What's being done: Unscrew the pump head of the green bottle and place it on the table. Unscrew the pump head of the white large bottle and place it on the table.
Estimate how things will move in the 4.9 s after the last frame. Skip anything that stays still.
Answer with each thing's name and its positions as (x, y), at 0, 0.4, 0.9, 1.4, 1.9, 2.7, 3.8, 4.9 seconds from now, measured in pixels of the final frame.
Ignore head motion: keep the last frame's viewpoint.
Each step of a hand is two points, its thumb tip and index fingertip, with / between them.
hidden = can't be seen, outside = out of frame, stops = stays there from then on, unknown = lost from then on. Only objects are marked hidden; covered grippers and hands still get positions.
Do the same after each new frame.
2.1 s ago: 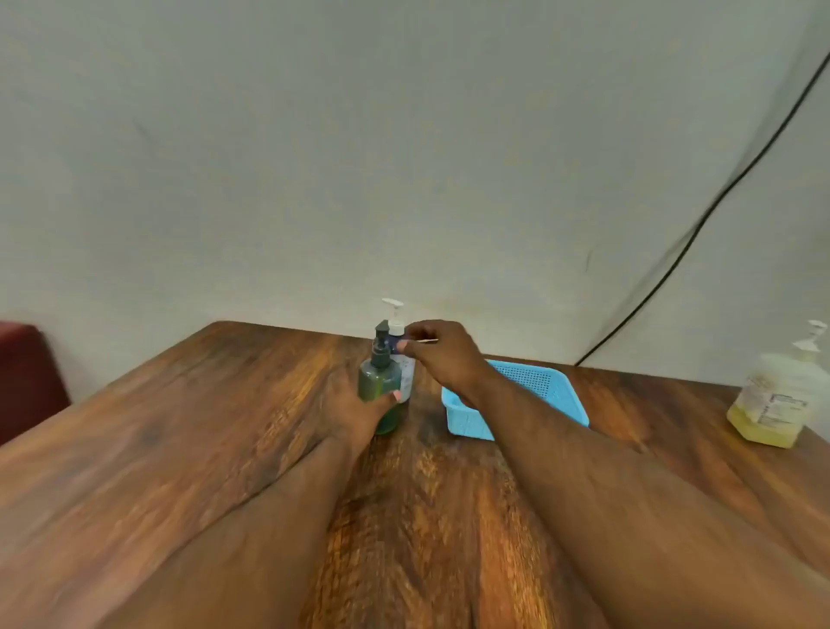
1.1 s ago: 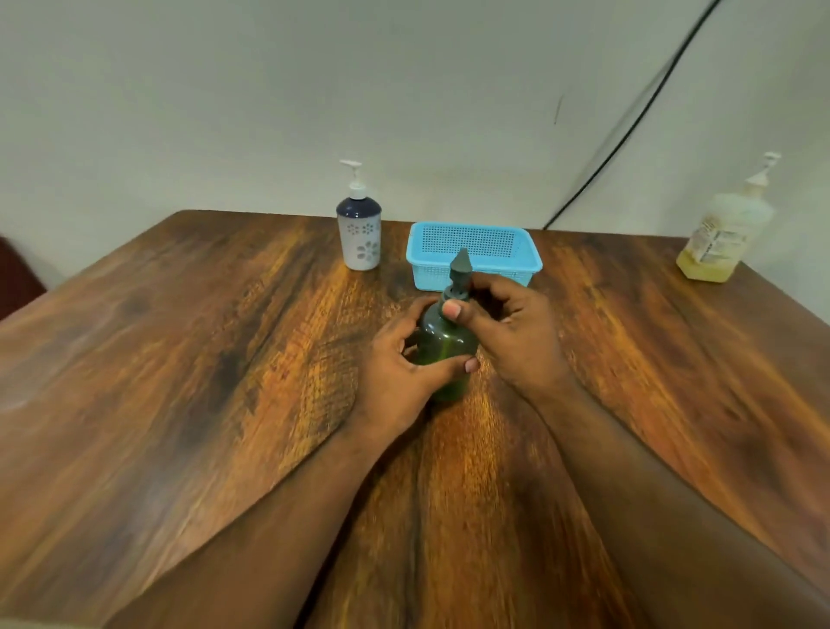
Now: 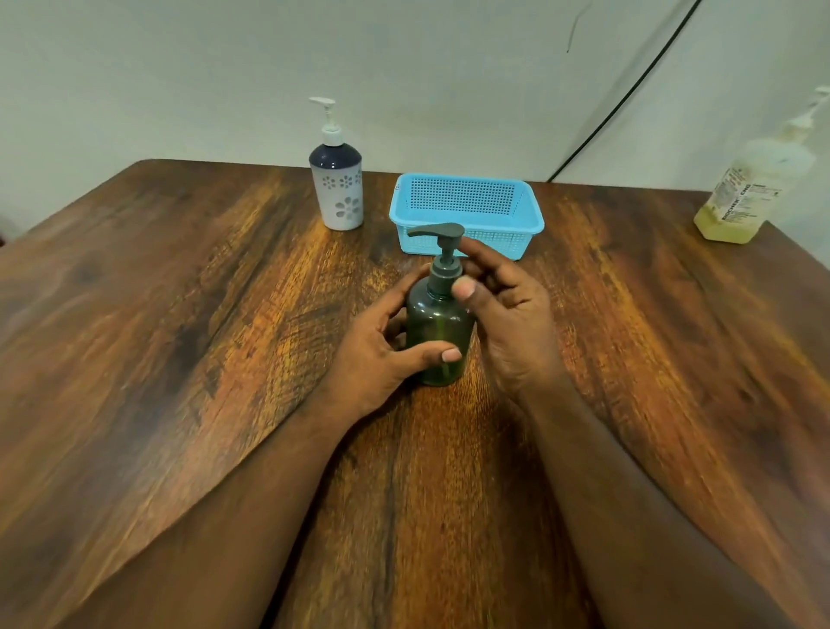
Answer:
green translucent bottle: (440, 331) (440, 332) (437, 331) (432, 327) (436, 327) (417, 310) (421, 301) (395, 283)
dark green pump head with yellow tube: (445, 263) (444, 265) (445, 258) (448, 253) (437, 259) (570, 151) (474, 346) (517, 311)
left hand: (450, 355)/(431, 271) (459, 350)/(430, 264) (453, 352)/(429, 266) (447, 353)/(427, 267) (445, 356)/(424, 267) (433, 342)/(406, 258) (458, 354)/(356, 229) (436, 261)/(363, 219)
right hand: (452, 281)/(459, 243) (462, 276)/(457, 254) (456, 270)/(452, 253) (452, 276)/(452, 239) (464, 268)/(451, 235) (568, 177)/(595, 133) (496, 358)/(473, 345) (522, 324)/(517, 296)

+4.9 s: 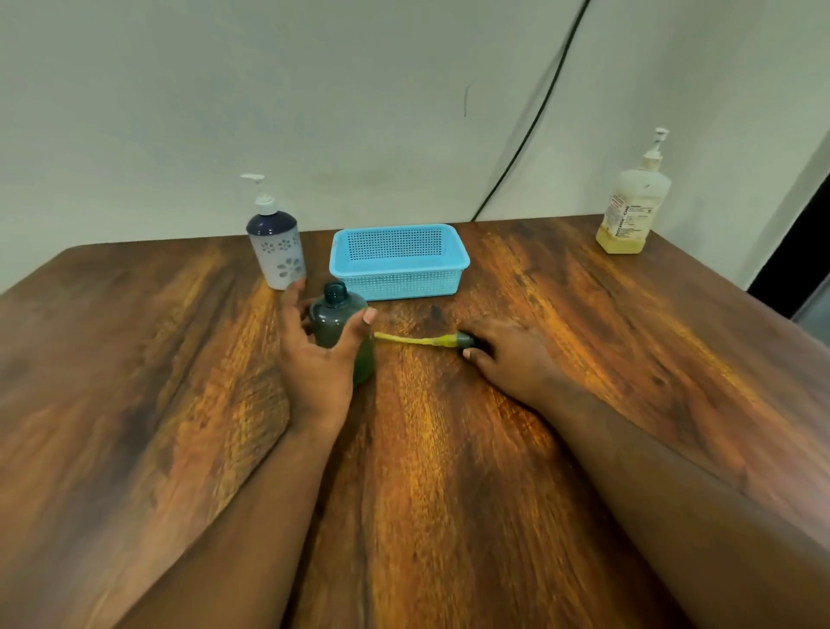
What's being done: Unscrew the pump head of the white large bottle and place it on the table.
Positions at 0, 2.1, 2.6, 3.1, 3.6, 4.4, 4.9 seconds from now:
dark green pump head with yellow tube: (456, 340) hidden hidden hidden (430, 357) stops
large white bottle: (632, 211) (632, 209) (632, 210) (637, 217) (563, 320) (535, 326) (536, 324)
white pump head with cream collar: (654, 154) (653, 155) (653, 156) (661, 151) (614, 244) (563, 247) (568, 243)
right hand: (463, 350)/(456, 326) (613, 210)/(675, 203) (608, 217)/(653, 203) (617, 225)/(662, 205) (542, 339)/(598, 311) (496, 332)/(548, 280) (542, 317)/(567, 271)

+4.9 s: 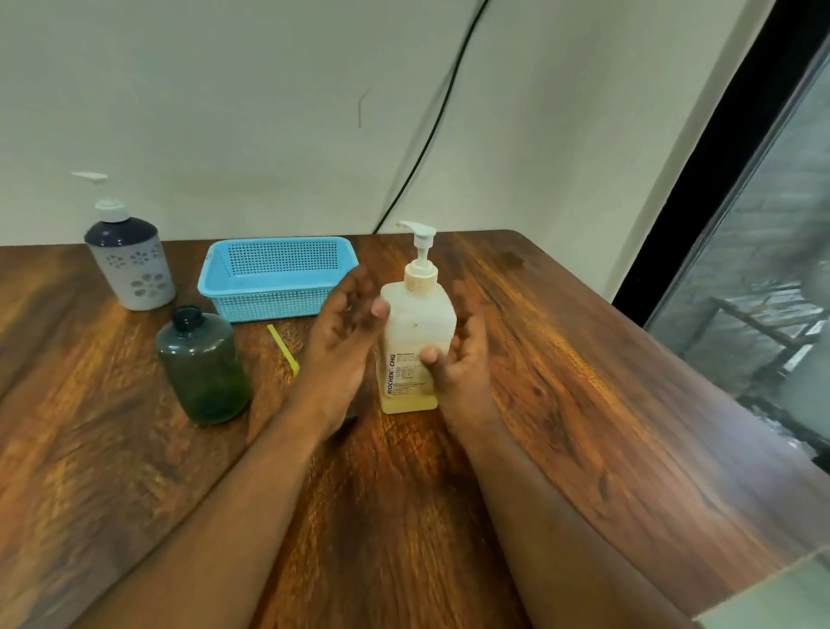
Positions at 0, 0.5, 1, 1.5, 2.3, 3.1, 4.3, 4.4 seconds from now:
white pump head with cream collar: (421, 270) (412, 266) (415, 267) (417, 268) (418, 267) (421, 258) (482, 85) (487, 76)
left hand: (393, 302)/(371, 261) (424, 340)/(381, 284) (428, 352)/(371, 291) (429, 360)/(380, 309) (429, 362)/(375, 304) (427, 367)/(376, 303) stops
right hand: (414, 341)/(448, 290) (412, 281)/(419, 259) (422, 278)/(424, 259) (423, 279)/(419, 260) (426, 274)/(425, 266) (433, 260)/(421, 249) (479, 82)/(491, 56) (486, 73)/(496, 50)

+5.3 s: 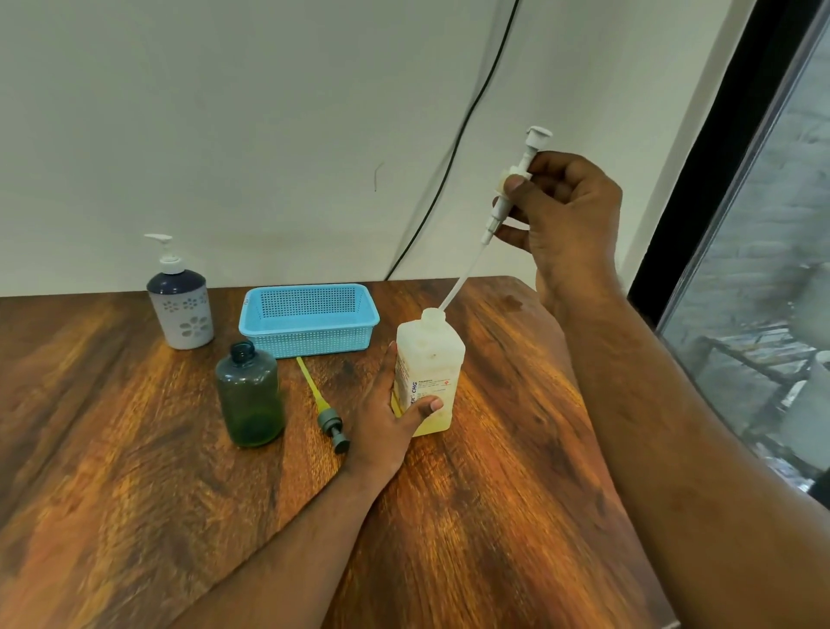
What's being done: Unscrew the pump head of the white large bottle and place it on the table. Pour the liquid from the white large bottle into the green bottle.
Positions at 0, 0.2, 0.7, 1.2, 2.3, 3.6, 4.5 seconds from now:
green translucent bottle: (249, 397) (249, 397) (249, 397) (249, 397) (249, 392) (264, 389) (264, 389)
large white bottle: (427, 375) (427, 373) (428, 374) (428, 374) (396, 352) (320, 337) (317, 332)
white pump head with cream collar: (514, 185) (548, 193) (495, 357) (467, 414) (451, 417) stops
left hand: (438, 398)/(396, 343) (438, 398)/(398, 343) (441, 397)/(410, 344) (443, 398)/(404, 343) (253, 374)/(202, 338) (262, 384)/(227, 338) (264, 383)/(228, 337)
right hand: (515, 179)/(523, 166) (546, 194)/(570, 175) (485, 366)/(494, 345) (459, 425)/(451, 398) (376, 358)/(389, 301) (309, 359)/(288, 282) (307, 353)/(284, 279)

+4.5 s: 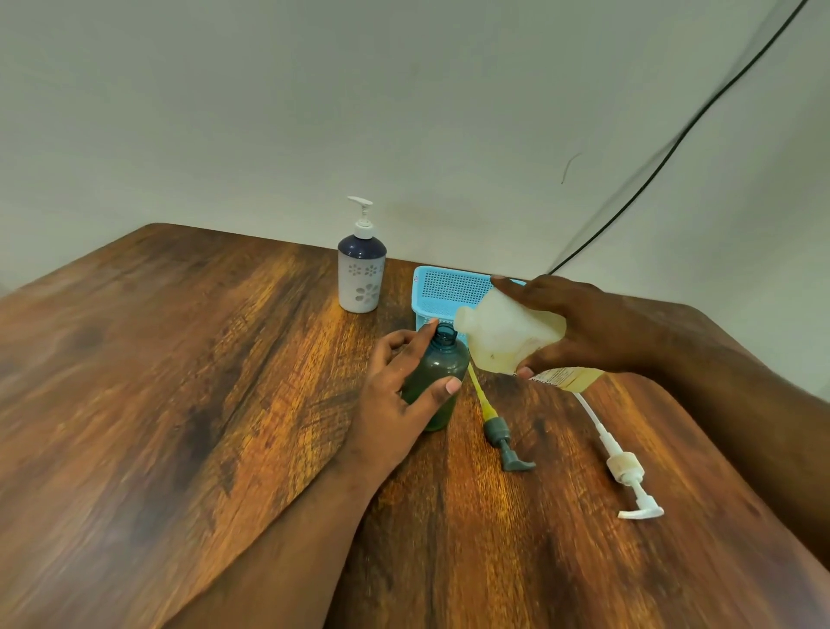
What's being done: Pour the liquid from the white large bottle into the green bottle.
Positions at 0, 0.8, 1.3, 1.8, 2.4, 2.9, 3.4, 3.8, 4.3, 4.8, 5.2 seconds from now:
left hand: (454, 378)/(434, 322) (457, 379)/(437, 321) (455, 379)/(432, 321) (455, 379)/(432, 320) (456, 378)/(432, 320) (456, 379)/(432, 321) (455, 378)/(431, 319) (426, 390)/(436, 324) (430, 389)/(418, 313) (412, 355)/(425, 327) (416, 355)/(427, 326)

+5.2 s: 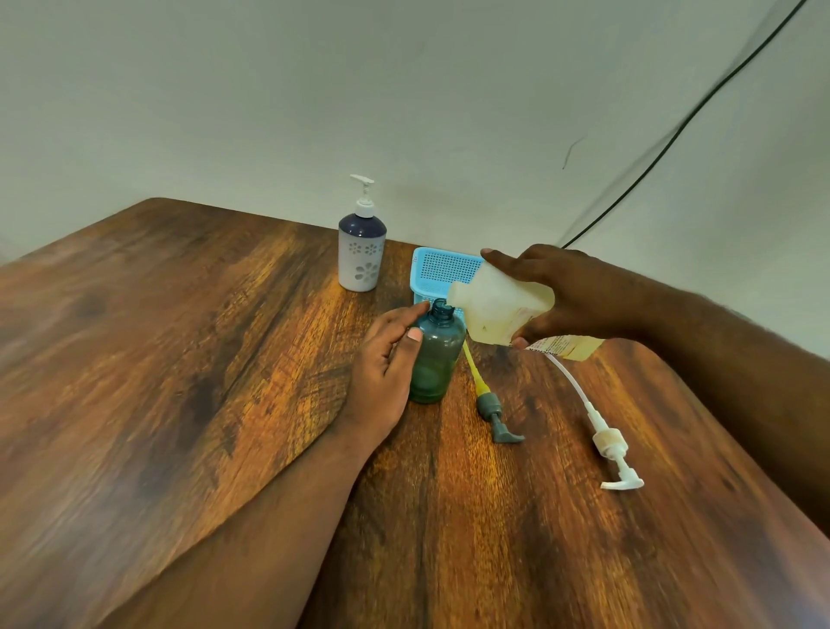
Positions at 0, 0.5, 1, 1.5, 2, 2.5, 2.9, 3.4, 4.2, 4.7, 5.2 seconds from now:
left hand: (413, 329)/(424, 302) (413, 330)/(425, 303) (413, 329)/(426, 302) (415, 358)/(428, 304) (413, 389)/(426, 307) stops

